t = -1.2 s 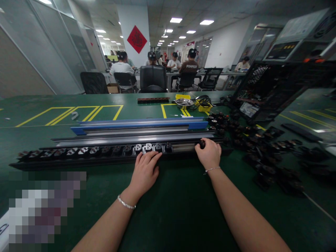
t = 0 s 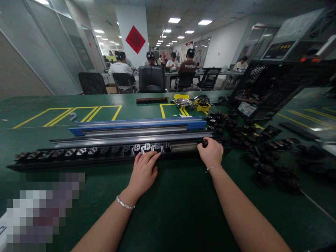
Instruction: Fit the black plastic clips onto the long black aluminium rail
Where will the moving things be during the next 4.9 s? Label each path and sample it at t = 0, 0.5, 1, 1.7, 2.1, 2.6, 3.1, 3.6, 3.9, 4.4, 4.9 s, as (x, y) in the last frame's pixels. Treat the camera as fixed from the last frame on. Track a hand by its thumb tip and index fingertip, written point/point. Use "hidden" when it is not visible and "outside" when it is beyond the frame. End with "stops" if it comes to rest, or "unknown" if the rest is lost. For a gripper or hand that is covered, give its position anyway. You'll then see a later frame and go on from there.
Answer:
black plastic clip: (205, 143) (207, 142) (211, 142) (213, 142) (214, 142) (216, 142) (220, 141) (221, 142) (222, 141) (224, 141) (229, 141)
right hand: (202, 144)/(203, 140) (205, 144)/(206, 140) (207, 143)/(209, 139) (209, 143)/(212, 139) (210, 143)/(212, 139) (212, 143)/(215, 139) (216, 143)/(218, 138) (217, 143)/(219, 138) (217, 142)/(220, 138) (219, 142)/(223, 138) (223, 142)/(227, 137)

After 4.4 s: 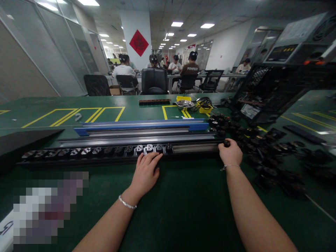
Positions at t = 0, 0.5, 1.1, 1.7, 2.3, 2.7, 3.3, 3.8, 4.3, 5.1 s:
black plastic clip: (227, 143) (231, 143) (234, 143) (237, 143) hidden hidden hidden hidden hidden hidden
black plastic clip: (169, 148) (169, 148) (169, 148) (169, 148) (169, 148) (169, 148) (169, 148) (171, 149) (173, 149) (179, 148)
right hand: (221, 144)/(225, 140) (226, 144)/(229, 140) (228, 144)/(232, 140) (232, 145)/(236, 140) (231, 147)/(234, 145) (226, 141)/(231, 138) (190, 143)/(188, 138) (168, 149)/(171, 146) (171, 149)/(172, 145) (177, 149)/(178, 145)

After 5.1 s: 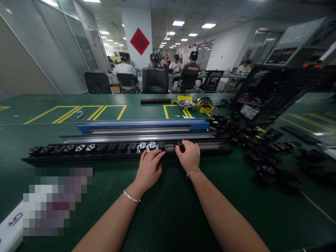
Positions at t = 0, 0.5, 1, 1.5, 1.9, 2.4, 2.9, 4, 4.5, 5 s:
black plastic clip: (181, 146) (181, 146) (182, 145) (184, 145) (185, 145) (186, 145) (187, 145) (190, 145) stops
right hand: (179, 147)/(180, 143) (177, 146)/(181, 140) (180, 146)/(181, 141) (180, 146)/(183, 141) (182, 146)/(183, 140) (183, 146)/(185, 140) (185, 146)/(187, 140) (188, 146)/(189, 139) stops

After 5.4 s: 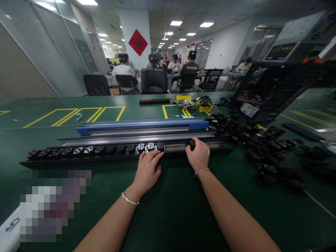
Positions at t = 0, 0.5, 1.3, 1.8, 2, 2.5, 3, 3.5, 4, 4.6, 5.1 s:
black plastic clip: (192, 144) (193, 144) (194, 144) (195, 144) (195, 144) (197, 144) (198, 144) (200, 143) stops
right hand: (190, 146)/(192, 139) (191, 146)/(192, 139) (192, 146)/(194, 138) (193, 146)/(194, 138) (193, 146)/(194, 138) (195, 146)/(196, 138) (196, 146)/(197, 138) (198, 146)/(199, 138) stops

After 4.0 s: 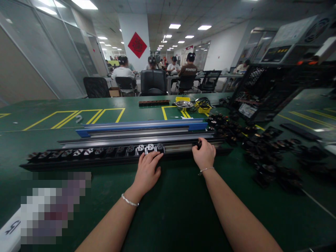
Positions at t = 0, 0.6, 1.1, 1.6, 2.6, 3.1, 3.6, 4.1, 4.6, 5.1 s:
black plastic clip: (199, 144) (200, 145) (201, 145) (201, 144) (203, 144) (204, 144) (205, 144) (207, 144) stops
right hand: (197, 147)/(198, 139) (197, 146)/(200, 139) (198, 146)/(200, 139) (199, 147)/(200, 139) (201, 146)/(202, 139) (202, 146)/(203, 139) (203, 146)/(204, 139) (204, 146)/(205, 139) stops

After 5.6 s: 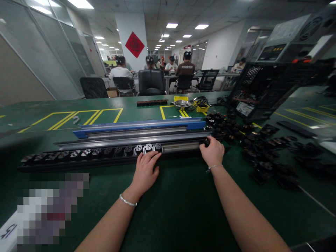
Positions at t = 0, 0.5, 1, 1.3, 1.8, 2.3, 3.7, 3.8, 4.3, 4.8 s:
black plastic clip: (207, 142) (208, 143) (209, 143) (210, 143) (211, 142) (212, 142) (218, 142) (219, 142) (220, 142) (223, 142)
right hand: (204, 145)/(207, 137) (205, 145)/(206, 140) (206, 145)/(208, 140) (207, 145)/(208, 140) (208, 145)/(209, 140) (209, 145)/(211, 140) (214, 144)/(217, 140) (215, 144)/(217, 140) (216, 144)/(219, 140) (218, 143)/(222, 139)

